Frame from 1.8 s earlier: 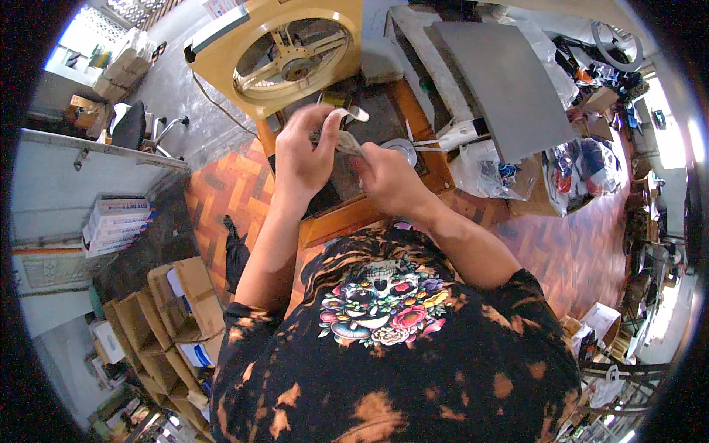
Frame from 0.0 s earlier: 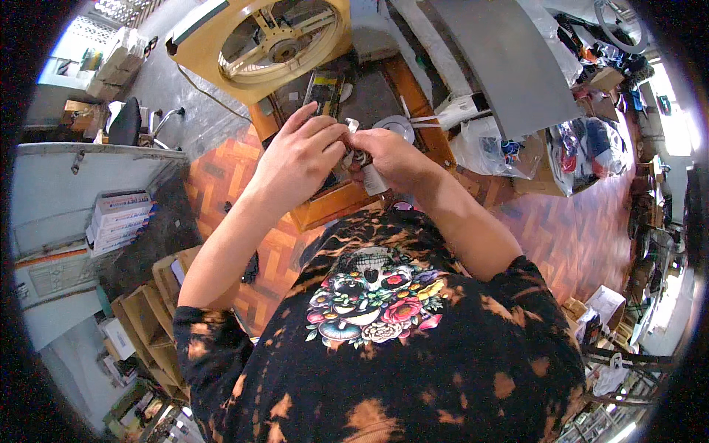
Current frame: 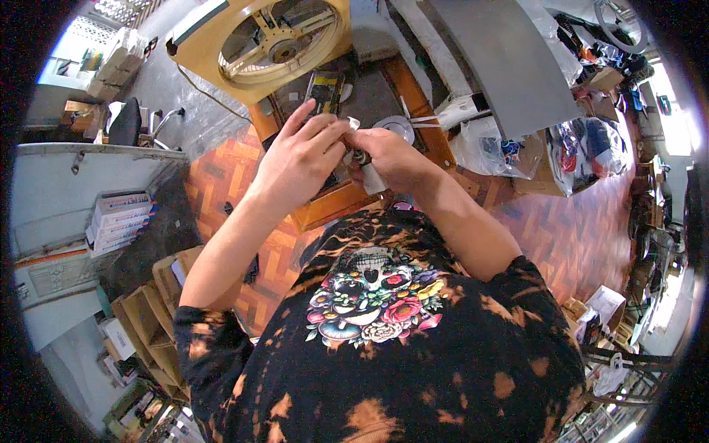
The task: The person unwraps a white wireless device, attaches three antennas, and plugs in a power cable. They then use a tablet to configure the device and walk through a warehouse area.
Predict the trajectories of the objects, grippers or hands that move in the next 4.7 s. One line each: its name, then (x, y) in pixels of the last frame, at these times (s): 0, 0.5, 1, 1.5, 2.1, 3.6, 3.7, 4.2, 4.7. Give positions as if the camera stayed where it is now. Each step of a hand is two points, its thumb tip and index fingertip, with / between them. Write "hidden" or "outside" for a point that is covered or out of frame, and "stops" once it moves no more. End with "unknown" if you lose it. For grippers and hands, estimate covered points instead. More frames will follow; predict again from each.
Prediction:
coiled white USB cable with tag: (357, 153) (352, 111) (333, 112) (327, 111) (333, 126) (341, 141) (335, 150) (325, 169) (329, 152)
left hand: (333, 153)/(336, 142) (326, 141)/(317, 125) (332, 134)/(330, 132) (315, 132)/(314, 117) (325, 117)/(312, 105) (327, 151)/(332, 120) (327, 170)/(329, 129) (323, 159)/(325, 150) (322, 167)/(336, 143)
right hand: (351, 136)/(335, 150) (357, 113)/(351, 128) (346, 115)/(344, 123) (341, 119)/(340, 121) (347, 129)/(331, 147) (355, 153)/(360, 150) (358, 160)/(363, 154) (349, 170)/(351, 161) (351, 158)/(352, 151)

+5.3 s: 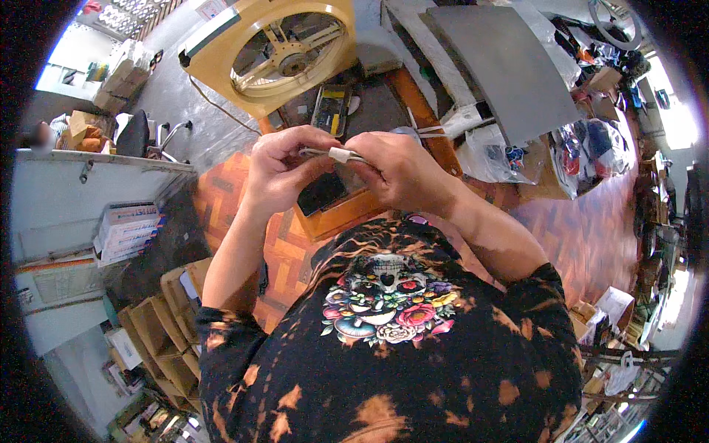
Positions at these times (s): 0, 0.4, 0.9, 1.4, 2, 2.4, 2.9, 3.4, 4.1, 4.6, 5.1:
coiled white USB cable with tag: (339, 155) (335, 159) (318, 164) (314, 170) (312, 160) (324, 154) (356, 181) (359, 180) (322, 167) (334, 149) (350, 156)
white wireless camera with three antennas: (405, 134) (405, 134) (405, 134) (405, 134) (405, 134) (405, 134) (405, 134) (405, 134) (405, 134) (405, 134) (377, 120)
left hand: (331, 166)/(333, 146) (331, 159)/(332, 144) (323, 142)/(323, 146) (323, 142)/(323, 143) (308, 159)/(304, 158) (313, 155)/(303, 141) (348, 189)/(346, 174) (354, 187)/(349, 181) (316, 169)/(313, 166) (333, 152)/(334, 148) (349, 166)/(344, 164)
right hand: (350, 170)/(354, 156) (351, 168)/(349, 158) (344, 166)/(347, 160) (342, 168)/(312, 146) (324, 168)/(314, 153) (328, 175)/(321, 152) (361, 186)/(354, 175) (414, 155)/(418, 154) (410, 170)/(418, 172) (406, 165)/(410, 160) (399, 151)/(402, 152)

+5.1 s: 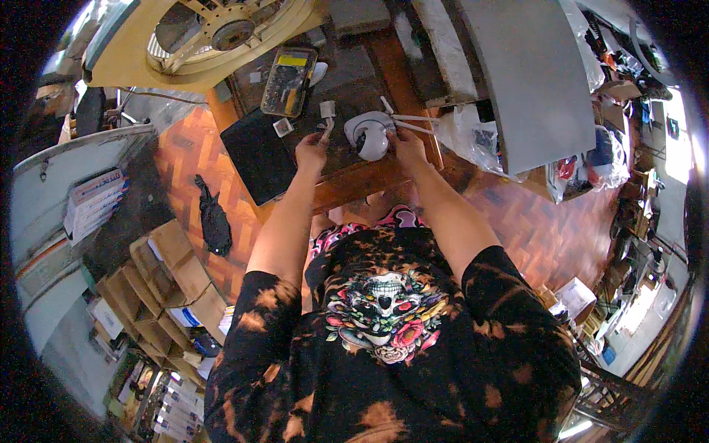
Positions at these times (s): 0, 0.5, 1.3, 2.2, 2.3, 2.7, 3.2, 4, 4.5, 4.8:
white wireless camera with three antennas: (370, 135) (383, 137) (392, 300) outside outside outside outside (320, 401) outside outside
left hand: (325, 139)/(319, 135) (321, 141)/(320, 132) (322, 162)/(333, 143) (316, 178)/(312, 154) (316, 183)/(312, 156) (317, 180)/(312, 152) (316, 175)/(310, 147) (286, 176)/(309, 150) (294, 176)/(321, 150) (302, 184)/(326, 158)
right hand: (386, 131)/(390, 128) (392, 134)/(391, 132) (379, 159)/(374, 144) (359, 190)/(369, 162) (362, 189)/(370, 167) (384, 188)/(392, 173) (397, 170)/(402, 157) (439, 120)/(442, 84) (389, 129)/(386, 117) (402, 116)/(393, 119)

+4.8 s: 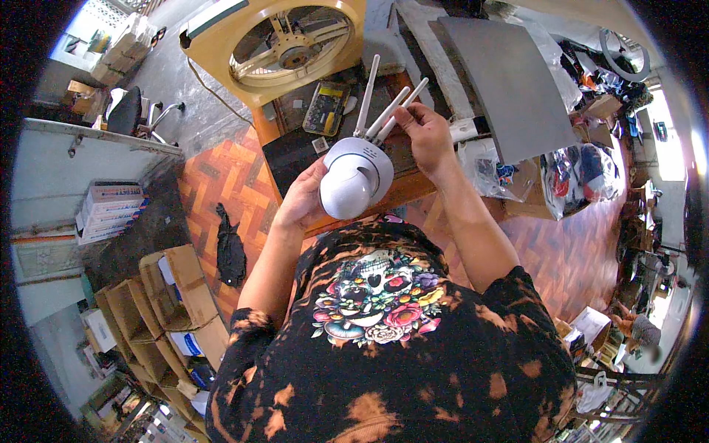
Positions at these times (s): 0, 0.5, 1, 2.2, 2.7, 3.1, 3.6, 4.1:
white wireless camera with three antennas: (356, 177) (361, 175) (366, 183) (367, 173) (369, 184) (369, 180) (374, 181) (360, 180)
left hand: (322, 163)/(340, 153) (327, 163)/(348, 155) (335, 167)/(352, 157) (333, 163)/(353, 158) (332, 169)/(355, 156) (334, 164)/(356, 152) (343, 166)/(352, 153) (332, 168)/(349, 158)
right hand: (393, 109)/(388, 117) (392, 123)/(402, 113) (396, 117)/(404, 120) (393, 137)/(395, 123) (409, 108)/(406, 116) (422, 107)/(429, 102) (421, 100)/(422, 100) (420, 107)/(421, 103)

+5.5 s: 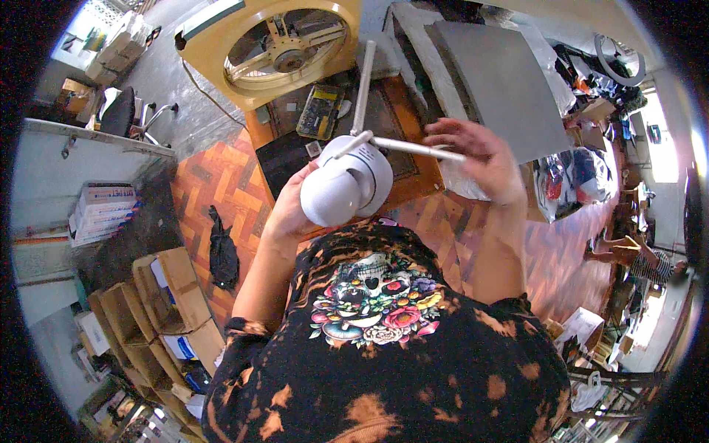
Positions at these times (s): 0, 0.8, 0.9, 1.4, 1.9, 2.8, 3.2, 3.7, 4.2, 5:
white wireless camera with three antennas: (347, 181) (359, 221) (360, 221) (362, 208) (341, 179) (348, 170) (356, 185) (354, 195) (362, 156) (403, 153)
left hand: (317, 168)/(337, 156) (337, 193)/(356, 177) (338, 191)/(356, 176) (333, 181)/(352, 169) (312, 163)/(332, 151) (310, 159)/(326, 145) (319, 168)/(334, 152) (320, 175)/(339, 160) (323, 148)/(343, 130) (352, 117)/(343, 90)
right hand: (442, 145)/(432, 117) (402, 107)/(401, 117) (401, 104)/(401, 115) (410, 101)/(404, 102) (412, 140)/(403, 137) (395, 164)/(400, 148) (391, 138)/(390, 129) (404, 99)/(400, 117) (486, 83)/(487, 80) (437, 130)/(415, 124)

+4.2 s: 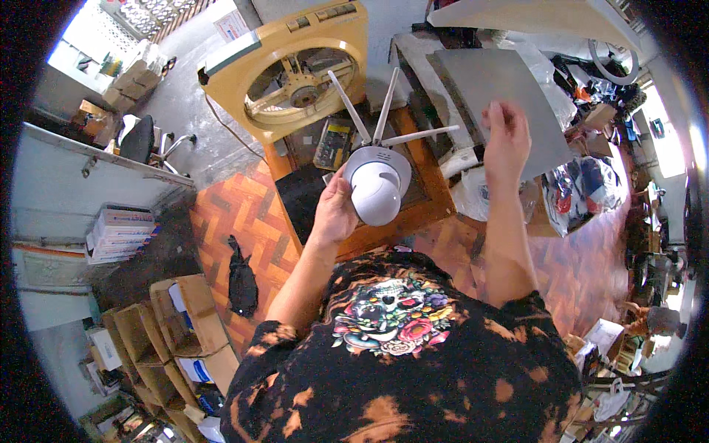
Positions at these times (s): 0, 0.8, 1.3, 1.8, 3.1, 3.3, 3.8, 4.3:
white wireless camera with three antennas: (376, 184) (412, 180) (413, 180) (414, 174) (423, 158) (419, 160) stops
left hand: (340, 178)/(358, 161) (364, 149)/(356, 124) (345, 111)/(363, 101) (345, 100)/(352, 78) (419, 199)/(401, 143) (420, 193)/(409, 139) (392, 173)/(402, 141) (411, 180)/(399, 147)
right hand: (482, 108)/(484, 104) (442, 156)/(422, 152) (442, 150)/(422, 151) (443, 146)/(424, 146) (456, 144)/(446, 140) (445, 149)/(442, 143) (426, 152)/(438, 146) (428, 156)/(438, 149)

